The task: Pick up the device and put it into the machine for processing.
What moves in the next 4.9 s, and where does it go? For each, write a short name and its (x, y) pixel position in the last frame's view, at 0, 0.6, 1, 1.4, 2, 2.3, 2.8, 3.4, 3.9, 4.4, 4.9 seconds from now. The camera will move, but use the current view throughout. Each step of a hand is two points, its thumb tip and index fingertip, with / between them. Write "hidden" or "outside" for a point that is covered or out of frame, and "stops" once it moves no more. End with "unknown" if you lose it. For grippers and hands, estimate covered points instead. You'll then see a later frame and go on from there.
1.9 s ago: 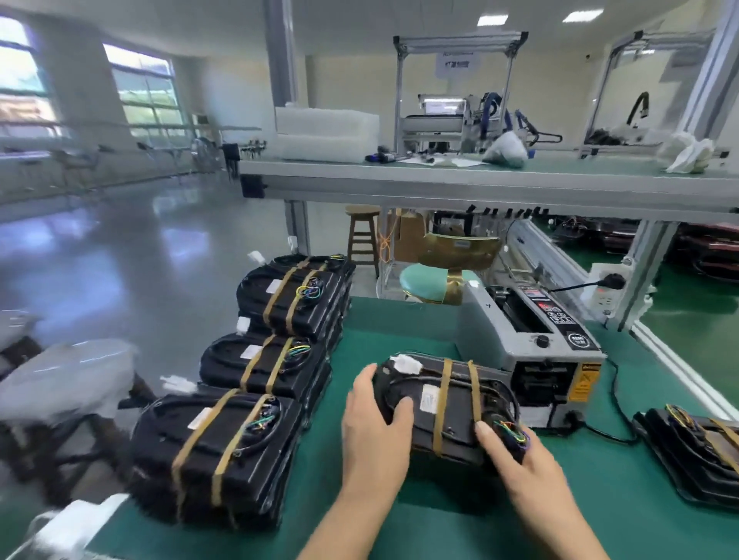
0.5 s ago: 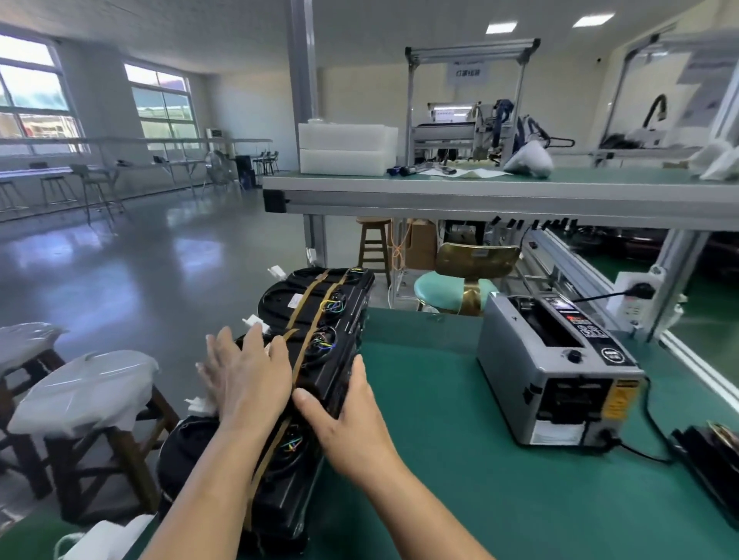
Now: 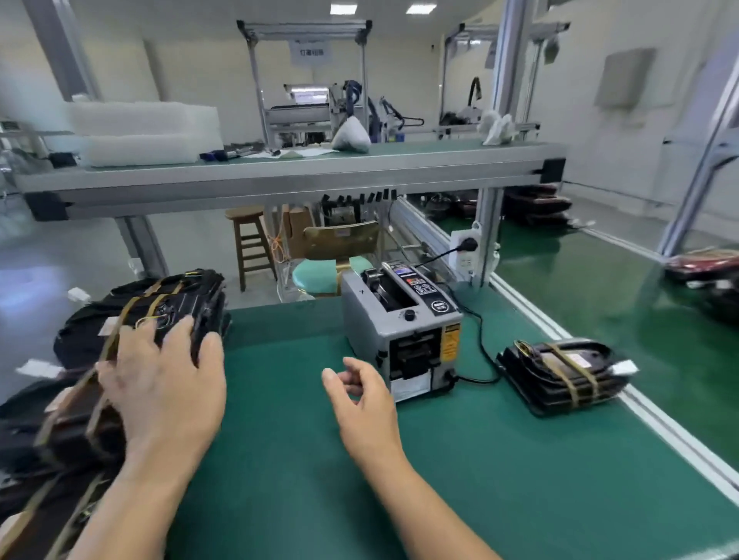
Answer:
black lamp unit with cable and tan bands: (566, 374) (566, 374) (567, 372) (561, 379) (537, 411) (460, 397) (382, 392) (361, 394) (375, 394) (368, 394) (360, 390)
left hand: (207, 333)/(184, 322) (341, 380)/(322, 363) (399, 406)/(374, 387) (393, 405)/(372, 387) (447, 428)/(419, 377) (476, 428)/(432, 338) (382, 408)/(394, 332) (351, 345)/(322, 321) (365, 342)/(342, 335) (349, 338)/(339, 347) (353, 336)/(340, 343)
right hand: (325, 373)/(337, 361) (480, 351)/(488, 340) (503, 364)/(527, 341) (525, 374)/(526, 356) (498, 369)/(517, 373) (453, 352)/(472, 366) (389, 358)/(402, 378) (392, 352)/(396, 333) (414, 338)/(402, 346) (440, 367)/(438, 358) (430, 349)/(424, 355)

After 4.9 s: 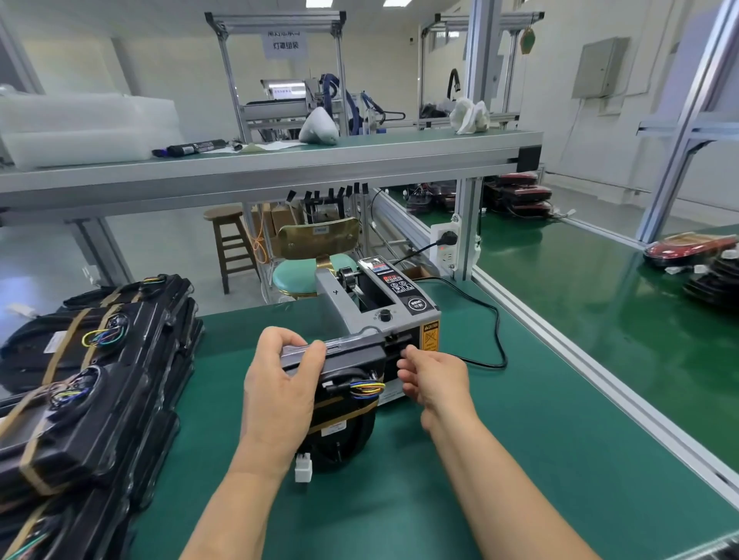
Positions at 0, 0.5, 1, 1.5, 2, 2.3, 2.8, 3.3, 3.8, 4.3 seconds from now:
black lamp unit with cable and tan bands: (333, 398) (325, 397) (324, 398) (321, 405) (322, 406) (323, 406) (321, 408) (325, 405) (311, 405) (306, 412)
small piece of black tape: hidden hidden (407, 350) (332, 344) (319, 356) (323, 358) (326, 358) hidden hidden hidden
left hand: (319, 342)/(306, 350) (298, 342)/(288, 354) (283, 347)/(290, 360) (286, 345)/(295, 365) (295, 336)/(296, 365) (300, 336)/(298, 364) (323, 343)/(300, 363) (320, 347)/(295, 365) (299, 349)/(296, 361) (313, 342)/(302, 328)
right hand: (407, 350)/(401, 356) (399, 353)/(394, 356) (406, 349)/(412, 358) (355, 356)/(336, 352) (346, 360)/(323, 358) (349, 361)/(325, 361) (350, 361)/(326, 361) (396, 352)/(384, 340) (346, 375)/(339, 336) (326, 385)/(305, 362)

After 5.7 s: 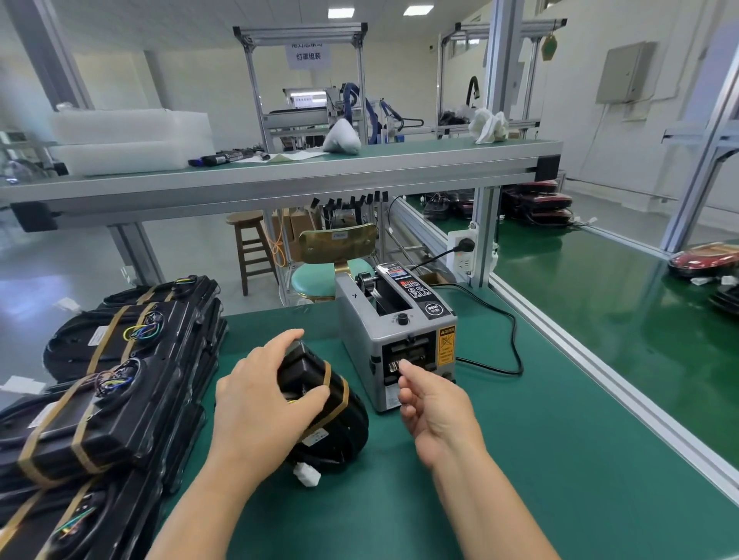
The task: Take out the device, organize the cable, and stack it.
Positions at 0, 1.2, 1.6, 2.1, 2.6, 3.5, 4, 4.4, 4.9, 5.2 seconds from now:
black lamp unit with cable and tan bands: (318, 410) (379, 421) (377, 421) (377, 422) (377, 421) (380, 421) (385, 419) stops
small piece of black tape: (394, 365) (318, 394) (311, 398) (313, 401) hidden hidden hidden hidden hidden hidden
left hand: (321, 386)/(306, 329) (330, 423)/(329, 387) (328, 423)/(329, 389) (316, 406)/(329, 392) (315, 392)/(329, 402) (371, 375)/(359, 345) (402, 394)/(381, 370) (402, 395)/(382, 372) (403, 392)/(381, 371) (394, 392)/(380, 350)
right hand: (393, 365)/(401, 374) (340, 404)/(322, 398) (336, 408)/(317, 403) (336, 410)/(318, 404) (334, 409)/(314, 404) (408, 384)/(413, 365) (425, 356)/(422, 360) (419, 351)/(420, 357) (417, 352)/(420, 354) (416, 367)/(415, 372)

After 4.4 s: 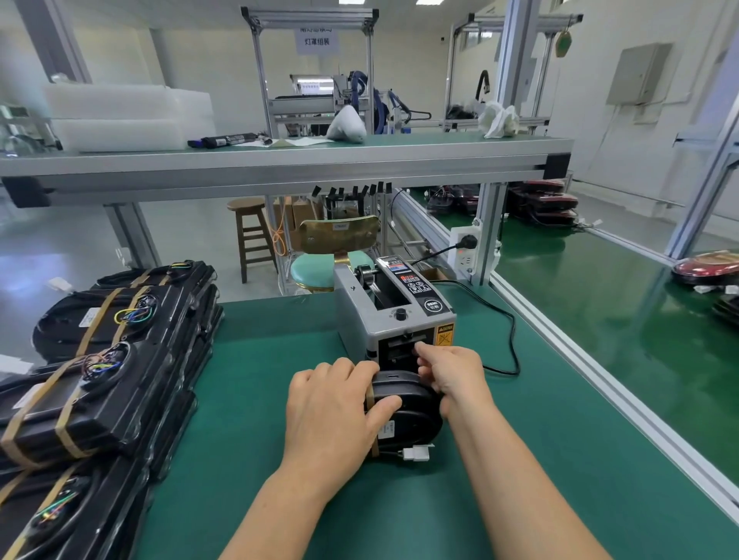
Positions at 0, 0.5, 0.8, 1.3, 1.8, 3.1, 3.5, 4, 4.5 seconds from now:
black lamp unit with cable and tan bands: (379, 413) (379, 413) (379, 414) (381, 415) (381, 414) (383, 413) (385, 411) (367, 397) (336, 410)
small piece of black tape: hidden hidden (405, 361) (392, 370) (393, 375) hidden hidden hidden hidden
left hand: (396, 392)/(377, 367) (397, 389)/(376, 366) (388, 388)/(376, 345) (380, 408)/(374, 394) (384, 410)/(380, 386) (380, 406)/(396, 374) (376, 400)/(395, 368) (384, 404)/(363, 348) (315, 435)/(334, 369)
right hand: (416, 347)/(416, 354) (414, 348)/(417, 351) (412, 364)/(411, 369) (404, 376)/(396, 374) (406, 380)/(394, 374) (435, 381)/(417, 376) (425, 420)/(412, 388) (390, 412)/(419, 349) (417, 377)/(413, 365)

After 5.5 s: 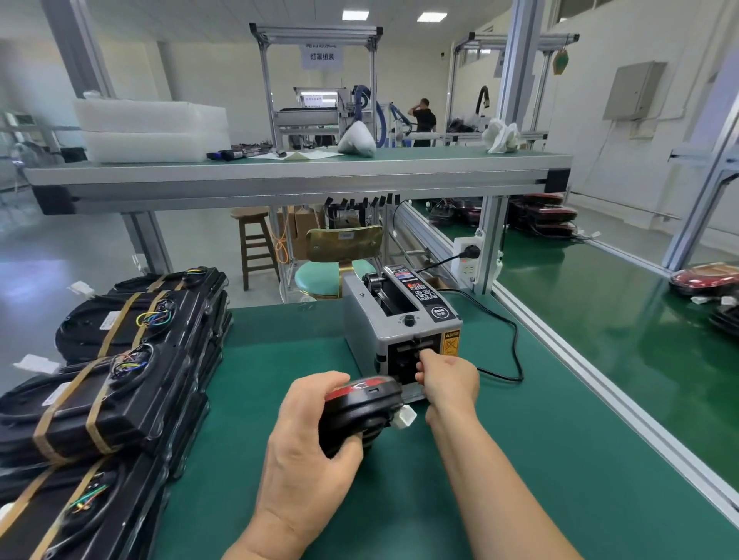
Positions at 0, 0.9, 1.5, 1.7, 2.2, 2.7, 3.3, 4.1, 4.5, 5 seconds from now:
black lamp unit with cable and tan bands: (358, 416) (351, 415) (349, 414) (349, 415) (348, 416) (348, 416) (340, 419) (352, 413) (379, 421) (385, 421)
left hand: (352, 441)/(352, 379) (347, 414)/(341, 378) (348, 421)/(347, 377) (348, 421)/(348, 377) (343, 424)/(347, 377) (340, 425)/(351, 378) (337, 427)/(319, 372) (312, 414)/(308, 367) (365, 440)/(351, 394) (373, 441)/(358, 410)
right hand: (422, 358)/(416, 363) (379, 391)/(364, 387) (379, 393)/(359, 388) (382, 393)/(361, 386) (379, 396)/(358, 387) (385, 396)/(362, 383) (391, 434)/(342, 366) (370, 452)/(384, 390) (422, 440)/(395, 383) (439, 367)/(433, 366)

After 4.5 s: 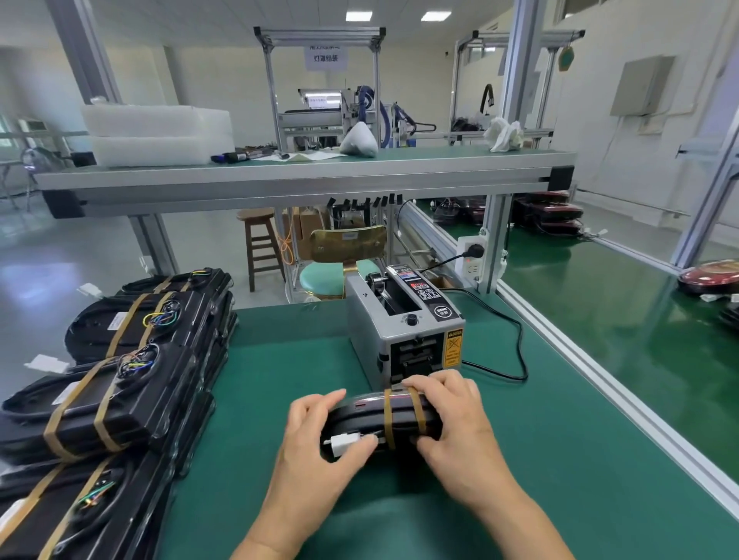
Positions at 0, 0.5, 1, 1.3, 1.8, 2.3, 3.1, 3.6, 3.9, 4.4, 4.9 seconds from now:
black lamp unit with cable and tan bands: (381, 420) (388, 419) (367, 424) (363, 420) (367, 424) (367, 423) (360, 425) (362, 416) stops
small piece of black tape: hidden hidden hidden hidden hidden hidden (377, 368) (332, 399) (330, 402) stops
left hand: (368, 439)/(353, 393) (375, 440)/(360, 408) (353, 435)/(339, 410) (338, 424)/(330, 406) (343, 428)/(337, 403) (343, 425)/(337, 403) (313, 401)/(336, 402) (310, 402)/(334, 412) stops
right hand: (425, 439)/(398, 382) (442, 366)/(436, 365) (431, 354)/(427, 358) (427, 352)/(427, 361) (424, 360)/(422, 363) (426, 359)/(422, 361) (388, 377)/(376, 372) (355, 404)/(337, 402) (354, 407)/(333, 405) (354, 410)/(334, 409) (349, 412)/(330, 411)

